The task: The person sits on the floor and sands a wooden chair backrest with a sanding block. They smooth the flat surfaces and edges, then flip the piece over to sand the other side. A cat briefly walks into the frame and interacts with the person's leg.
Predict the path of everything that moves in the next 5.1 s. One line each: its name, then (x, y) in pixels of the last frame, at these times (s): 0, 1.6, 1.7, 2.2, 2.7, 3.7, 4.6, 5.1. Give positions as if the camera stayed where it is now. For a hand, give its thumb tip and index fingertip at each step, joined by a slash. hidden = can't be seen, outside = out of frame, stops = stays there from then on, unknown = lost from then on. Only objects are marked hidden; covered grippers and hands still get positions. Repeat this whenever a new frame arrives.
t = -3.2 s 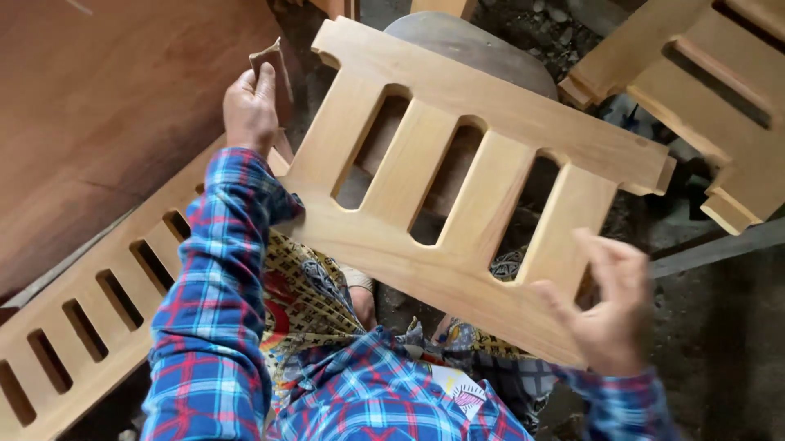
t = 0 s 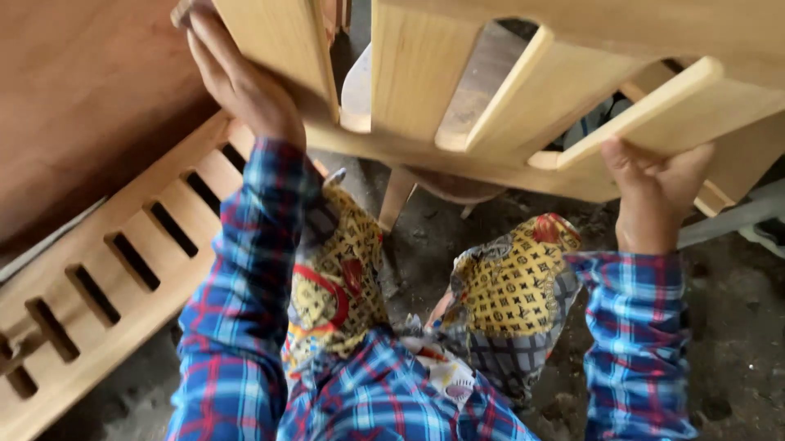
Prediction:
slatted wooden chair backrest: (503, 80) outside outside outside outside outside stops
slatted wooden chair backrest: (736, 159) hidden hidden hidden hidden (728, 63) (674, 106) (546, 132)
folded maroon sandpaper: (190, 12) (216, 22) (215, 18) (214, 18) (226, 7) (435, 83) (394, 181) (424, 170)
left hand: (196, 31)/(210, 4) (193, 47)/(212, 43) (192, 49)/(208, 36) (186, 43)/(203, 33) (195, 25)/(214, 17) (404, 52)/(422, 40) (364, 163)/(376, 160) (399, 156)/(411, 161)
right hand: (614, 144)/(670, 117) outside outside outside outside (745, 188)/(742, 195) (611, 206)/(610, 204) (443, 238)/(451, 235)

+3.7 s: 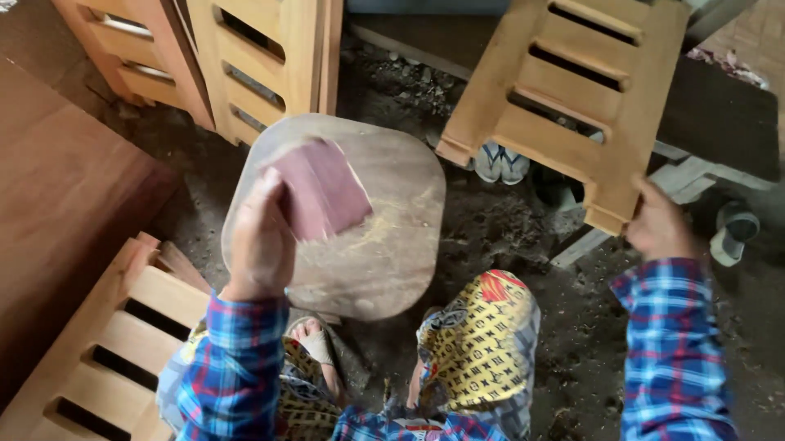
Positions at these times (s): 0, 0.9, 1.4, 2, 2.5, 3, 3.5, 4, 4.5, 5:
slatted wooden chair backrest: (577, 71) (548, 144) (446, 203) (430, 217) (433, 221) (425, 199) (357, 187) (337, 183) (331, 195) (331, 195)
folded maroon sandpaper: (319, 190) (315, 292) (336, 296) (330, 314) (339, 316) (306, 319) (175, 249) (225, 275) (260, 269) (283, 269)
left hand: (273, 175)/(290, 151) (274, 289)/(288, 277) (302, 293)/(319, 290) (296, 308)/(311, 320) (305, 318)/(318, 322) (271, 321)/(278, 331) (130, 245)/(148, 258) (249, 289)/(248, 257) (302, 281)/(291, 256) (329, 278)/(321, 254)
right hand: (630, 177)/(630, 179) (529, 247)/(529, 243) (385, 338)/(393, 325) (339, 361)/(339, 364) (617, 246)/(627, 246) (617, 190)/(610, 187) (545, 228)/(548, 230) (501, 263)/(507, 255) (327, 329)/(325, 276) (523, 256)/(548, 221)

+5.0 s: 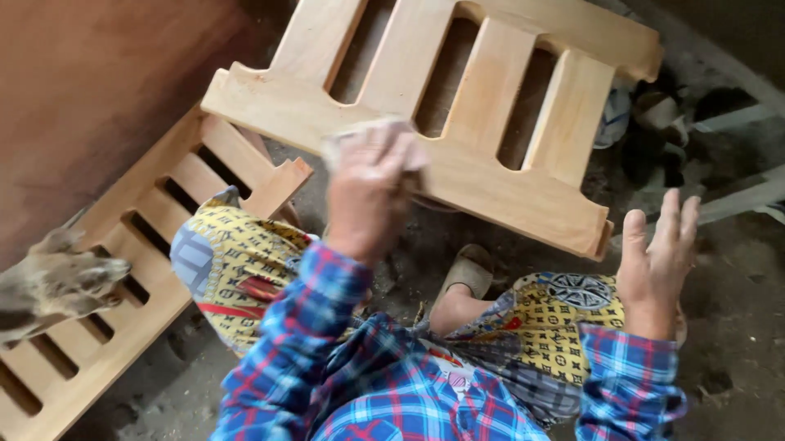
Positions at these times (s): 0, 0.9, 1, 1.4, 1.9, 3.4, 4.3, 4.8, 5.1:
slatted wooden chair backrest: (448, 88) (453, 84) (452, 80) (451, 81) (453, 83) (444, 101) (470, 91) (467, 84) (470, 92)
folded maroon sandpaper: (378, 149) (485, 192) (412, 152) (393, 139) (246, 87) (477, 183) (432, 188) (603, 155) (503, 178)
left hand: (419, 173)/(421, 146) (499, 217)/(509, 213) (404, 167)/(440, 156) (415, 164)/(435, 157) (291, 93)/(291, 77) (489, 210)/(512, 151) (370, 167)/(337, 125) (356, 159)/(335, 123) (353, 161)/(334, 125)
right hand: (626, 215)/(665, 188) (577, 201)/(589, 194) (578, 203)/(589, 197) (580, 203)/(592, 196) (576, 202)/(588, 195) (482, 220)/(502, 162) (407, 218)/(411, 181) (579, 159)/(583, 139) (481, 191)/(484, 170)

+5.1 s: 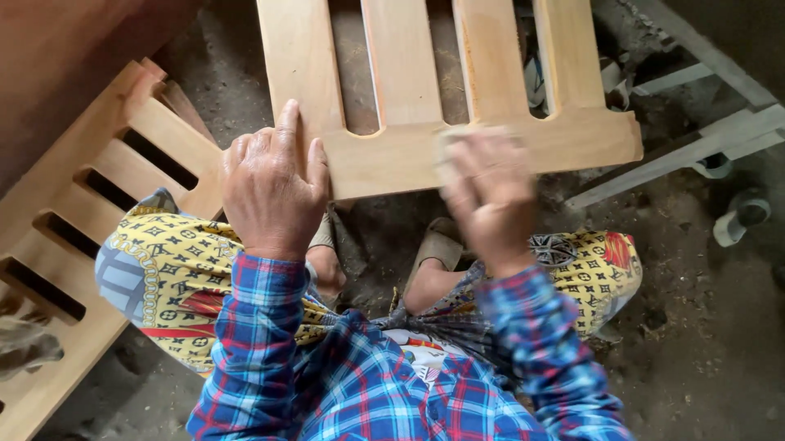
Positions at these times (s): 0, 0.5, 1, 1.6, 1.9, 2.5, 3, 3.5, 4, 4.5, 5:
slatted wooden chair backrest: (444, 59) (442, 66) (433, 68) (435, 68) (442, 67) (440, 74) (434, 71) (444, 70) (449, 76) (439, 81) (428, 73)
folded maroon sandpaper: (478, 153) (406, 164) (568, 133) (597, 141) (421, 189) (406, 186) (588, 131) (614, 133) (439, 184) (448, 163) (605, 133)
left hand: (315, 143)/(289, 103) (301, 141)/(285, 102) (297, 141)/(285, 106) (299, 141)/(283, 104) (301, 145)/(284, 104) (297, 142)/(281, 104) (297, 143)/(280, 105) (300, 142)/(285, 105) (296, 143)/(277, 103) (293, 137)/(272, 102) (305, 137)/(274, 101)
right hand: (456, 168)/(458, 145) (394, 190)/(392, 158) (546, 151)/(541, 130) (577, 154)/(590, 137) (424, 207)/(408, 185) (417, 193)/(403, 173) (572, 146)/(564, 123) (596, 143)/(594, 130) (436, 195)/(428, 178) (438, 181)/(432, 156) (589, 142)/(598, 122)

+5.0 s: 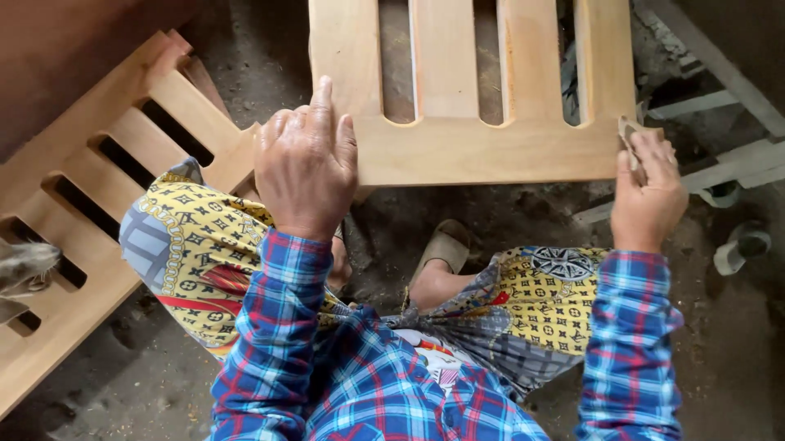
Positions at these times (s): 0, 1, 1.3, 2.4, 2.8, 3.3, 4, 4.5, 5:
slatted wooden chair backrest: (485, 61) (491, 64) (494, 65) (461, 62) (459, 65) (470, 76) (491, 65) (529, 77) (499, 68)
folded maroon sandpaper: (635, 145) (473, 164) (600, 163) (454, 152) (478, 157) (349, 176) (542, 160) (460, 216) (350, 152)
left hand: (346, 116)/(321, 75) (342, 121)/(325, 80) (343, 124)/(327, 83) (274, 130)/(252, 57) (248, 129)/(245, 61) (273, 133)/(254, 60) (297, 111)/(254, 36) (462, 194)/(462, 198) (366, 167)/(385, 137)
right hand: (618, 152)/(629, 133) (440, 190)/(456, 157) (579, 169)/(576, 157) (416, 169)/(434, 141) (451, 172)/(464, 148) (319, 208)/(332, 167) (518, 172)/(524, 147) (497, 211)/(465, 185) (560, 189)/(588, 131)

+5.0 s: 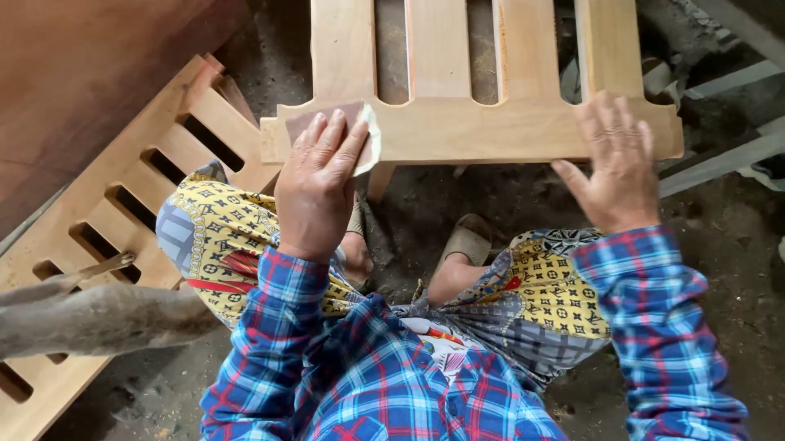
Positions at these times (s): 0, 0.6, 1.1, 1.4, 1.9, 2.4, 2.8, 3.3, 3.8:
slatted wooden chair backrest: (481, 51) (478, 51) (470, 52) (476, 52) (474, 58) (473, 62) stops
folded maroon sandpaper: (334, 137) (288, 120) (418, 146) (271, 105) (278, 99) (465, 158) (298, 137) (259, 129) (384, 149)
left hand: (351, 151)/(364, 122) (331, 139)/(323, 110) (422, 164)/(441, 136) (304, 141)/(310, 99) (317, 119)/(325, 95) (467, 177)/(483, 154) (341, 138)/(337, 128) (300, 153)/(295, 123) (396, 162)/(403, 145)
right hand: (553, 166)/(580, 106) (541, 176)/(560, 112) (520, 185)/(547, 124) (516, 184)/(551, 127) (514, 178)/(550, 125) (513, 169)/(551, 125) stops

